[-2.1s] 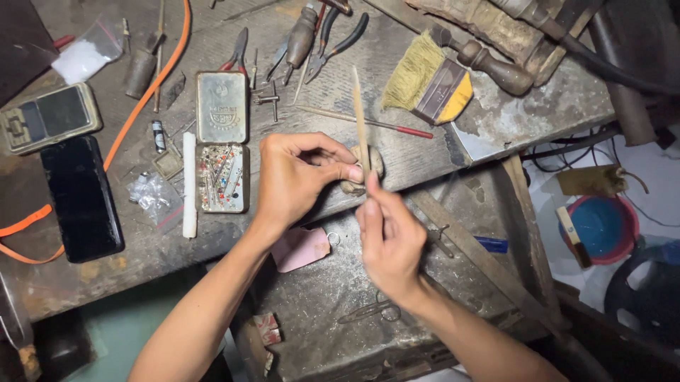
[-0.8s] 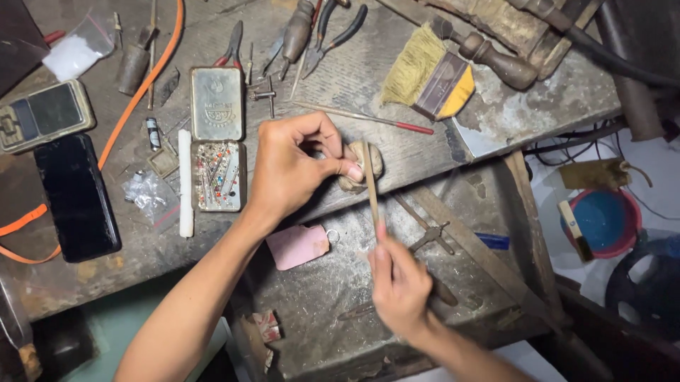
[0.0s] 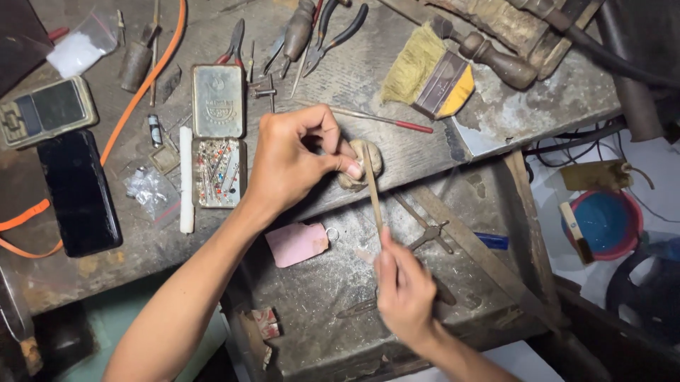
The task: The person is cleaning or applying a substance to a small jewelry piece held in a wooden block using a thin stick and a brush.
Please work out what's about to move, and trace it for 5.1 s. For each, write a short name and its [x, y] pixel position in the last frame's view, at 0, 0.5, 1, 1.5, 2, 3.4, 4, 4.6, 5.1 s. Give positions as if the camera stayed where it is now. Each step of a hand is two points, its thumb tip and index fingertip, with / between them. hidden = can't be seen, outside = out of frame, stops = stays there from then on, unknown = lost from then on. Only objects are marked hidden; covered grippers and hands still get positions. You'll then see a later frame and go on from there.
long flat metal file: [376, 204] [353, 135] [358, 136] [361, 144] [356, 134] [355, 138] [349, 129] [372, 191] [371, 193]
left hand: [366, 175]/[331, 157] [366, 172]/[343, 150] [362, 176]/[354, 156] [365, 167]/[355, 159] [365, 166]/[324, 153] [363, 156]/[319, 148] [363, 158]/[318, 147] [352, 153]/[321, 147] [354, 149]/[318, 145]
right hand: [381, 255]/[373, 242] [375, 199]/[363, 172] [379, 198]/[368, 173] [371, 213]/[366, 188] [369, 208]/[367, 179] [371, 208]/[368, 181] [370, 203]/[366, 172] [377, 245]/[373, 224] [377, 250]/[374, 229]

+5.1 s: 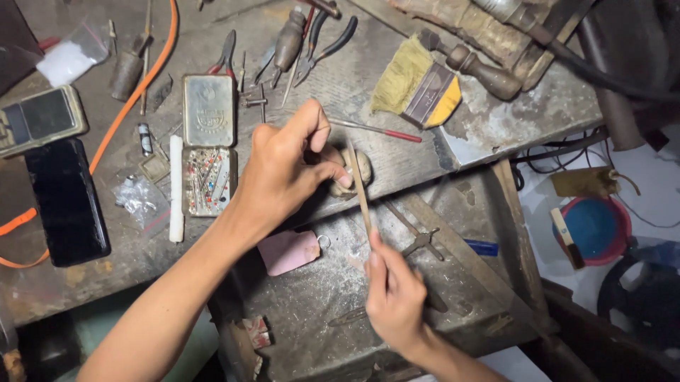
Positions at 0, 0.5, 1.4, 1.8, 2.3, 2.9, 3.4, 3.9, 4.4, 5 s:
long flat metal file: [363, 202] [368, 212] [366, 193] [345, 158] [348, 163] [366, 189] [362, 183] [362, 191] [376, 136] [396, 157]
small silver ring: [350, 176] [353, 179] [353, 179] [353, 183] [351, 182] [352, 181] [353, 180] [350, 179] [352, 178] [378, 228]
left hand: [346, 159]/[310, 156] [351, 171]/[316, 156] [351, 173]/[311, 147] [357, 170]/[312, 146] [352, 175]/[312, 142] [359, 177]/[309, 141] [353, 179]/[307, 136] [356, 180]/[305, 136] [354, 166]/[333, 126] [381, 233]/[372, 224]
right hand: [370, 259]/[367, 237] [372, 270]/[376, 244] [377, 252]/[376, 222] [371, 213]/[360, 180] [376, 217]/[362, 182] [391, 251]/[384, 213] [381, 242]/[375, 209] [373, 250]/[371, 221] [383, 213]/[386, 180] [379, 228]/[385, 216]

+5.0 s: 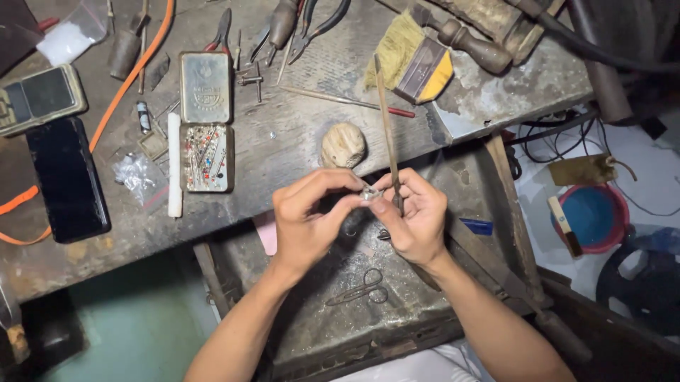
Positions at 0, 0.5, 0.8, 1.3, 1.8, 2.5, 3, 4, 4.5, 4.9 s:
long flat metal file: [387, 127] [397, 124] [408, 118] [399, 124] [388, 135] [371, 139] [367, 137] [367, 186] [353, 145] [333, 107]
small silver ring: [369, 195] [367, 192] [369, 192] [372, 193] [345, 174] [338, 168] [347, 149] stops
left hand: [371, 197]/[362, 188] [368, 194]/[359, 184] [369, 196]/[364, 183] [377, 202]/[374, 179] [343, 171]/[344, 163] [341, 173]/[320, 137] [355, 158]/[339, 139] [350, 155]/[339, 149] [347, 155]/[338, 137] [347, 154]/[338, 137]
right hand: [371, 198]/[376, 187] [381, 190]/[379, 194] [378, 192]/[381, 186] [374, 198]/[382, 186] [367, 200]/[373, 183] [367, 196]/[367, 180] [391, 200]/[387, 164] [379, 233]/[377, 206] [376, 205]/[365, 179] [355, 167]/[341, 141]

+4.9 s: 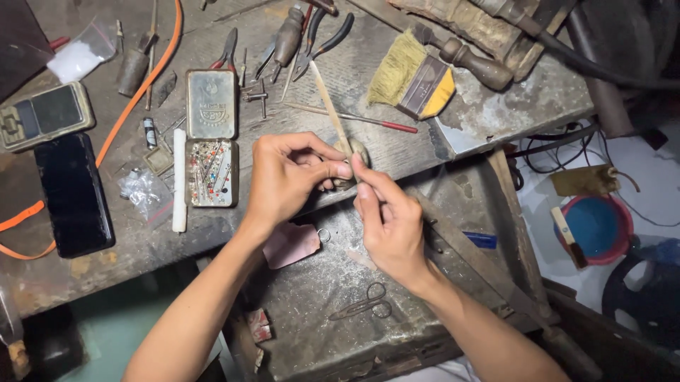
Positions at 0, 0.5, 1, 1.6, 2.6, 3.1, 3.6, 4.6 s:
long flat metal file: [339, 125] [342, 128] [342, 132] [358, 182] [364, 205] [364, 212] [364, 214] [365, 209]
left hand: [352, 170]/[344, 154] [352, 170]/[344, 154] [348, 162]/[339, 155] [349, 162]/[340, 156] [352, 167]/[345, 151] [354, 164]/[339, 156] [356, 161]/[322, 121] [354, 163]/[315, 118]
right hand: [360, 184]/[346, 158] [359, 192]/[350, 167] [358, 199]/[355, 167] [360, 233]/[354, 211] [370, 253]/[364, 229] [364, 258]/[365, 234] [365, 261]/[370, 237] [370, 255]/[371, 231]

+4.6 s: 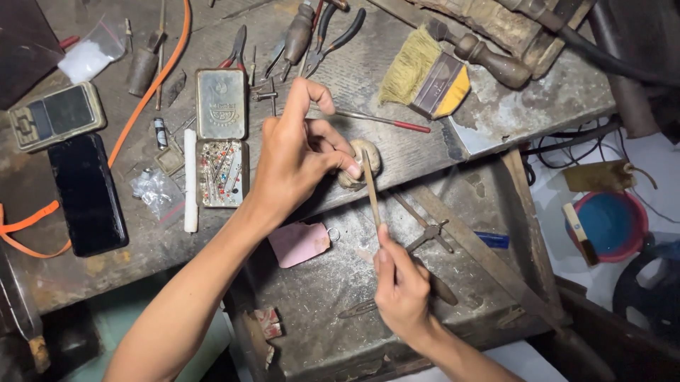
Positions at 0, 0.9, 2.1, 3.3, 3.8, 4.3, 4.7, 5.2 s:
long flat metal file: [375, 208] [377, 204] [375, 138] [372, 149] [365, 154] [372, 186] [377, 203] [377, 207]
left hand: [365, 163]/[326, 118] [355, 155]/[327, 122] [362, 172]/[357, 160] [363, 173]/[354, 157] stops
right hand: [379, 254]/[381, 231] [381, 255]/[383, 231] [396, 205]/[392, 173] [393, 209]/[389, 178] [387, 213]/[382, 181] [376, 235]/[377, 209] [377, 252]/[378, 230] [378, 256]/[380, 231]

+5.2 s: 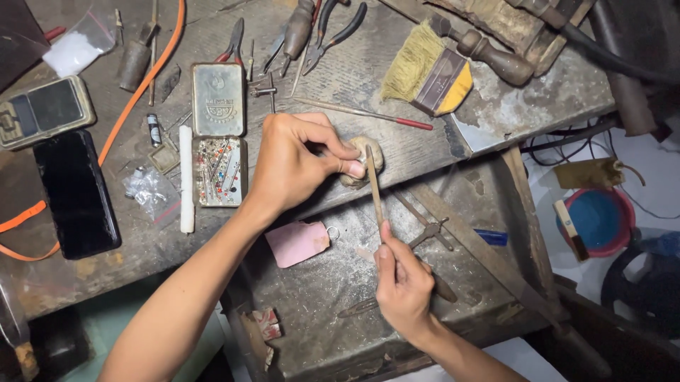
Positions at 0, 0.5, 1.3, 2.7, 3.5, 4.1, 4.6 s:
long flat metal file: [378, 205] [376, 205] [366, 157] [355, 134] [367, 165] [350, 134] [351, 128]
left hand: [370, 167]/[354, 157] [366, 171]/[355, 154] [364, 169]/[352, 153] [359, 167]/[320, 149] [344, 160]/[316, 148] [352, 164]/[313, 144] [359, 167]/[318, 147]
right hand: [379, 254]/[382, 230] [382, 252]/[378, 231] [381, 214]/[376, 185] [381, 212]/[371, 185] [386, 220]/[383, 187] [376, 198]/[367, 162] [375, 189]/[365, 161]

